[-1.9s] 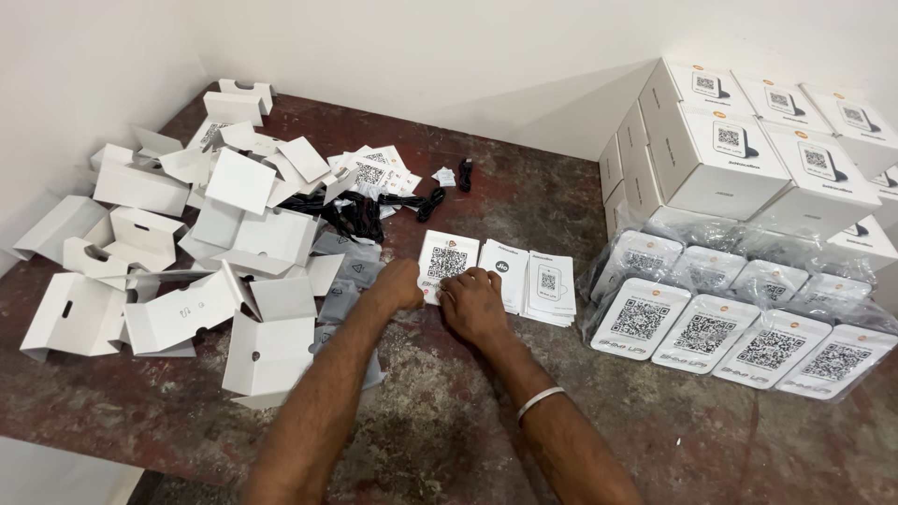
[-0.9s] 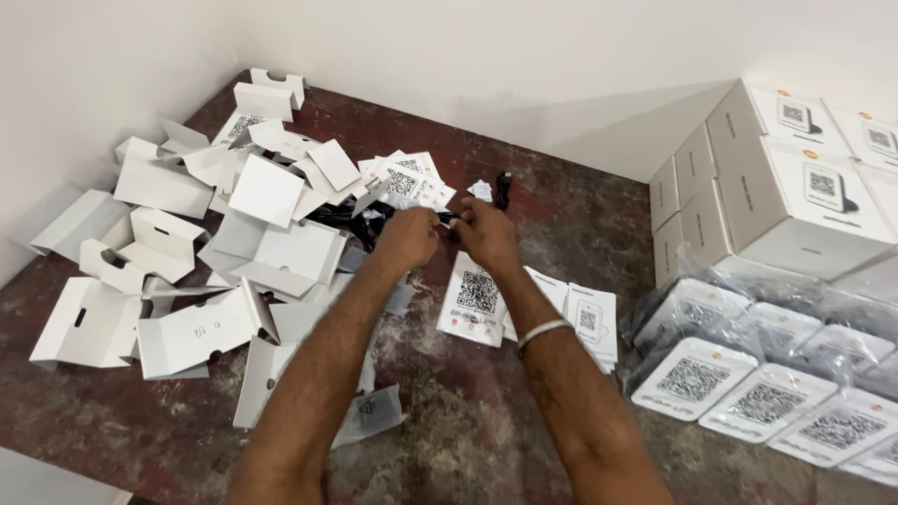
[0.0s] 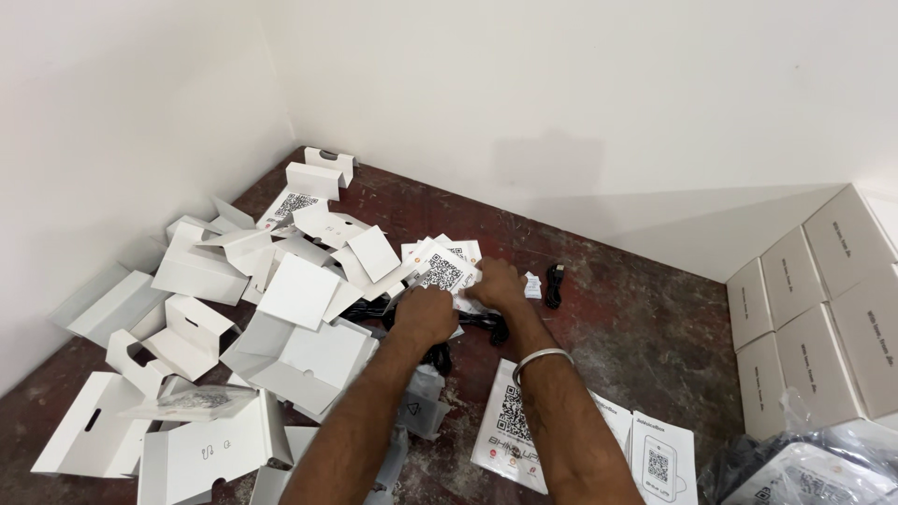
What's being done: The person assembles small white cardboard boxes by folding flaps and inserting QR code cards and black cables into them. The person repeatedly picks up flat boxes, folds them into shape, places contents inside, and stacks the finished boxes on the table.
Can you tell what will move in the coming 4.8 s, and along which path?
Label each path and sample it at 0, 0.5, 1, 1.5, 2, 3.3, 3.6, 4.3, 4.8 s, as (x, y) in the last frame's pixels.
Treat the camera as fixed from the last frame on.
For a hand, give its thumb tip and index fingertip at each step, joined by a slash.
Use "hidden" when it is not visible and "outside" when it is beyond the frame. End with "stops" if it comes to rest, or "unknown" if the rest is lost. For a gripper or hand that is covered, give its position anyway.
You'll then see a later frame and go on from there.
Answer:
QR code card in clear sleeve: (441, 271) (480, 231) (538, 266) (606, 326) (616, 334) (574, 343) (574, 347) (590, 329) (566, 328)
coiled black cable: (553, 286) (553, 286) (553, 286) (553, 286) (553, 286) (553, 286) (553, 286) (564, 273) (490, 266)
left hand: (451, 315)/(439, 312) (461, 277)/(455, 293) (508, 308)/(506, 301) (551, 376)/(550, 358) (575, 367)/(574, 350) (540, 354)/(543, 337) (543, 356)/(545, 337) (569, 314)/(583, 297) (501, 298)/(492, 274)
right hand: (462, 295)/(479, 268) (512, 261)/(507, 262) (568, 331)/(559, 320) (637, 420)/(636, 404) (647, 412)/(648, 399) (609, 399)/(606, 396) (611, 406)/(610, 402) (629, 375)/(625, 374) (602, 370)/(600, 369)

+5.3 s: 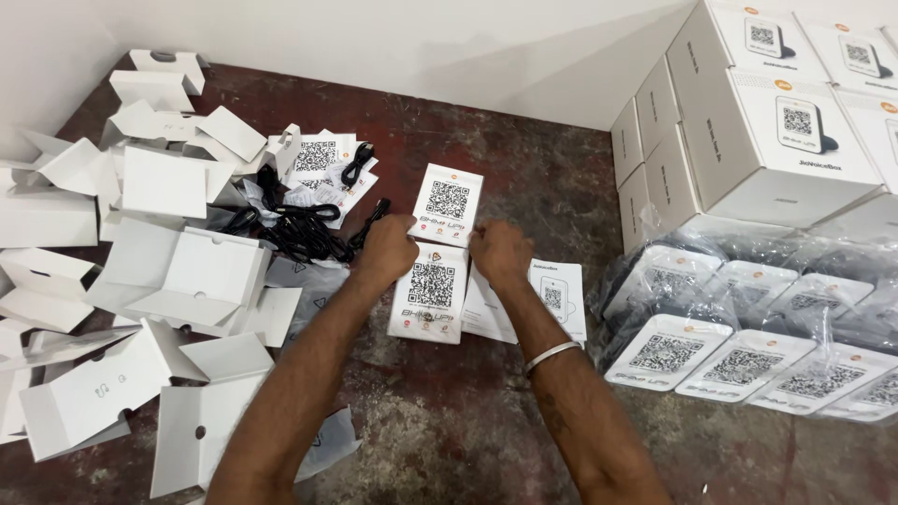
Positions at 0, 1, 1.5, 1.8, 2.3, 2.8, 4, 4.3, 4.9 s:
QR code card in clear sleeve: (314, 154) (314, 154) (314, 154) (314, 154) (314, 154) (318, 145) (321, 150) (321, 140) (364, 59)
coiled black cable: (356, 164) (356, 164) (356, 164) (356, 164) (355, 159) hidden (378, 186) stops
left hand: (409, 238)/(414, 225) (413, 256)/(422, 237) (405, 255)/(425, 229) (382, 209)/(388, 194) (347, 185)/(348, 176) (317, 177)/(309, 159) (323, 182)/(290, 154) (295, 144)/(273, 120) (357, 126)/(349, 119)
right hand: (473, 237)/(477, 232) (453, 259)/(452, 239) (453, 255)/(454, 230) (435, 232)/(439, 199) (369, 176)/(368, 146) (338, 171)/(347, 121) (339, 184)/(357, 139) (343, 134)/(343, 131) (423, 139)/(416, 134)

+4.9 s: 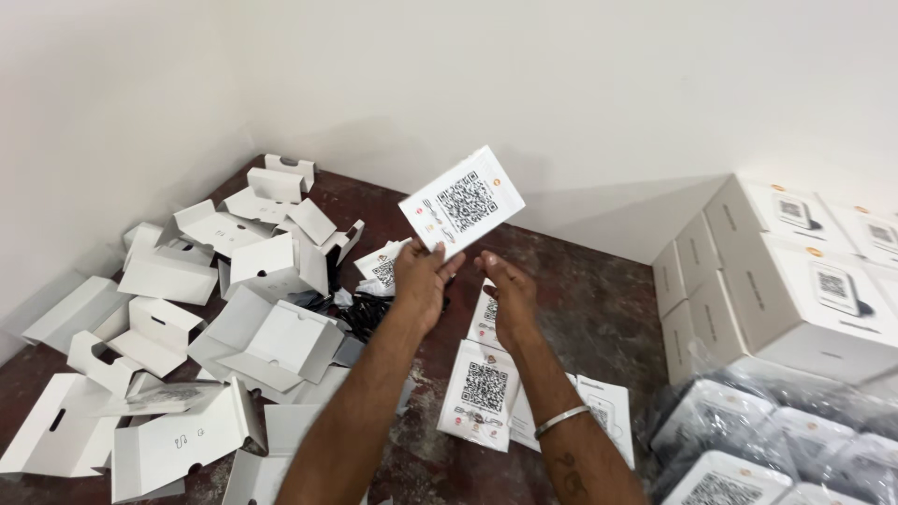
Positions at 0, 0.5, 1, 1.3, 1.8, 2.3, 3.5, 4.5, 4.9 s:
QR code card in clear sleeve: (462, 201) (551, 243) (564, 281) (548, 288) (517, 312) (504, 319) (500, 321) (502, 324) (507, 326)
left hand: (441, 247)/(435, 240) (537, 305)/(533, 296) (514, 318)/(513, 304) (505, 313)/(504, 302) (483, 328)/(480, 318) (470, 332)/(472, 325) (468, 337)/(473, 335) (464, 344)/(467, 332) (465, 353)/(468, 337)
right hand: (493, 264)/(484, 258) (549, 293)/(554, 278) (588, 319)/(585, 301) (573, 323)/(575, 315) (543, 336)/(544, 332) (530, 340)/(532, 339) (524, 347)/(525, 343) (529, 354)/(532, 349) (528, 357)/(534, 346)

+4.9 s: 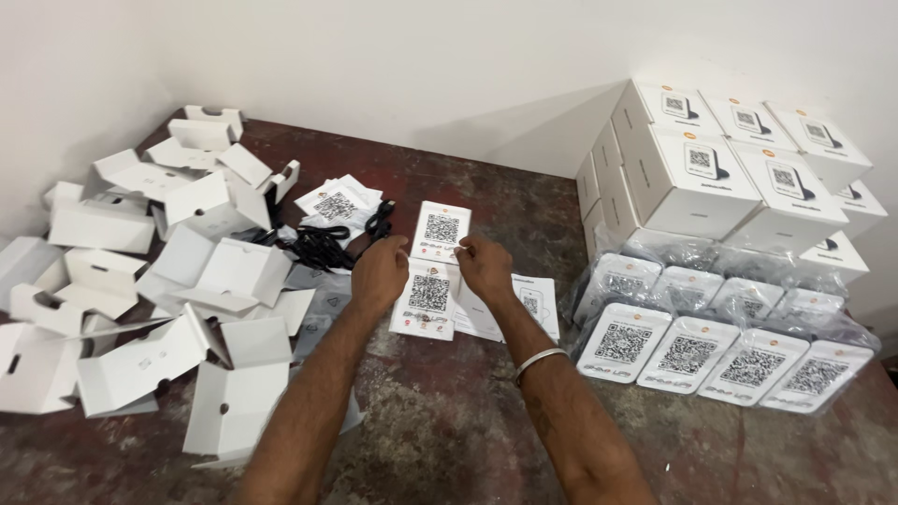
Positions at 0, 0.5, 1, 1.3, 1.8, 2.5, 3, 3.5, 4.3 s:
QR code card in clear sleeve: (334, 205) (334, 205) (333, 207) (330, 203) (336, 206) (338, 199) (331, 166) (350, 182) (454, 180)
left hand: (400, 251)/(402, 239) (350, 229)/(345, 212) (316, 219)/(314, 210) (314, 216)/(303, 204) (323, 213)/(311, 206) (317, 189)/(307, 182) (311, 156)/(304, 153) (313, 153)/(305, 145) (418, 223)/(418, 212)
right hand: (458, 250)/(464, 242) (407, 236)/(416, 218) (363, 224)/(366, 204) (348, 216)/(351, 199) (341, 221)/(350, 199) (357, 211)/(364, 192) (371, 203)/(378, 186) (385, 208)/(383, 204) (475, 223)/(472, 214)

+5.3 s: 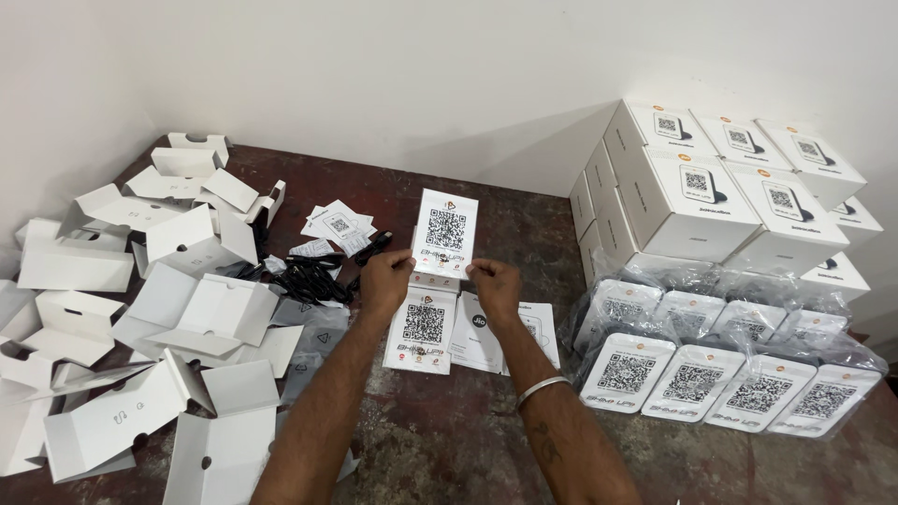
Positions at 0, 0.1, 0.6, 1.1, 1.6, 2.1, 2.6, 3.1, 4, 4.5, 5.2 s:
QR code card in clear sleeve: (445, 233) (444, 239) (441, 247) stops
left hand: (414, 259)/(410, 251) (414, 263)/(410, 256) (414, 266)/(410, 260) (411, 272)/(410, 268) (409, 273)/(411, 270) (409, 274)/(409, 270) (409, 275)/(407, 270) (407, 276)/(405, 270) (392, 287)/(384, 264) (315, 257)/(311, 241) (330, 250)/(332, 248)
right hand: (469, 268)/(471, 264) (469, 271)/(471, 268) (466, 273)/(468, 270) (462, 277)/(464, 277) (459, 278)/(461, 279) (458, 281)/(460, 279) (458, 283)/(459, 281) (457, 283)/(459, 282) (432, 279)/(438, 262) (386, 254)/(392, 233) (365, 240)/(371, 234)

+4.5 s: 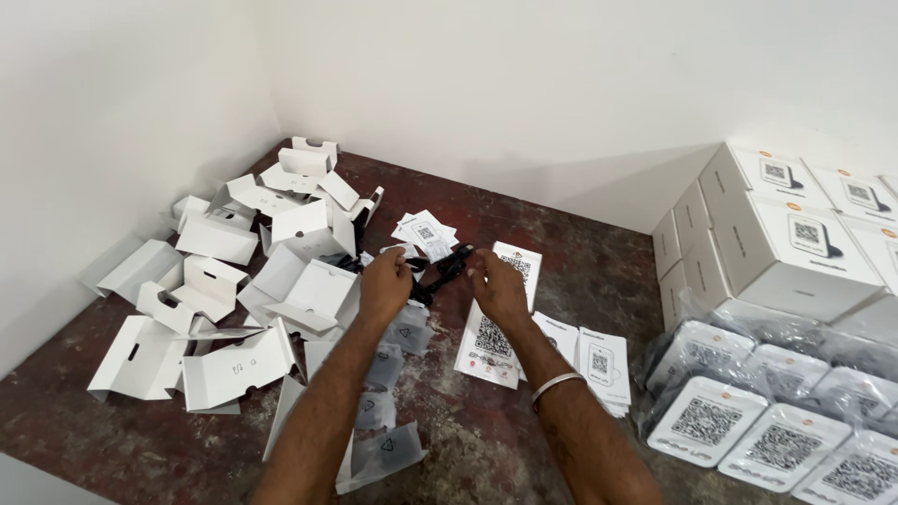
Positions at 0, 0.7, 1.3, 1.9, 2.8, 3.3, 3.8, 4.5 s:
white leaflet with QR device picture: (427, 234) (427, 234) (422, 234) (432, 231) (484, 227) (527, 282) (581, 296) (619, 308)
white leaflet with Jio logo: (404, 231) (404, 231) (405, 230) (415, 227) (443, 230) (475, 289) (466, 310) (453, 339)
left hand: (405, 265)/(403, 250) (415, 260)/(416, 258) (399, 240)/(393, 231) (404, 227)/(400, 224) (434, 220)/(434, 220) (463, 266)/(457, 245) (467, 299)/(461, 285) (595, 321)/(593, 317)
right hand: (472, 271)/(479, 252) (448, 255)/(452, 250) (423, 254)/(445, 232) (433, 235)/(440, 228) (500, 221)/(486, 230) (549, 274)/(542, 270) (602, 315)/(602, 300) (648, 341)/(646, 327)

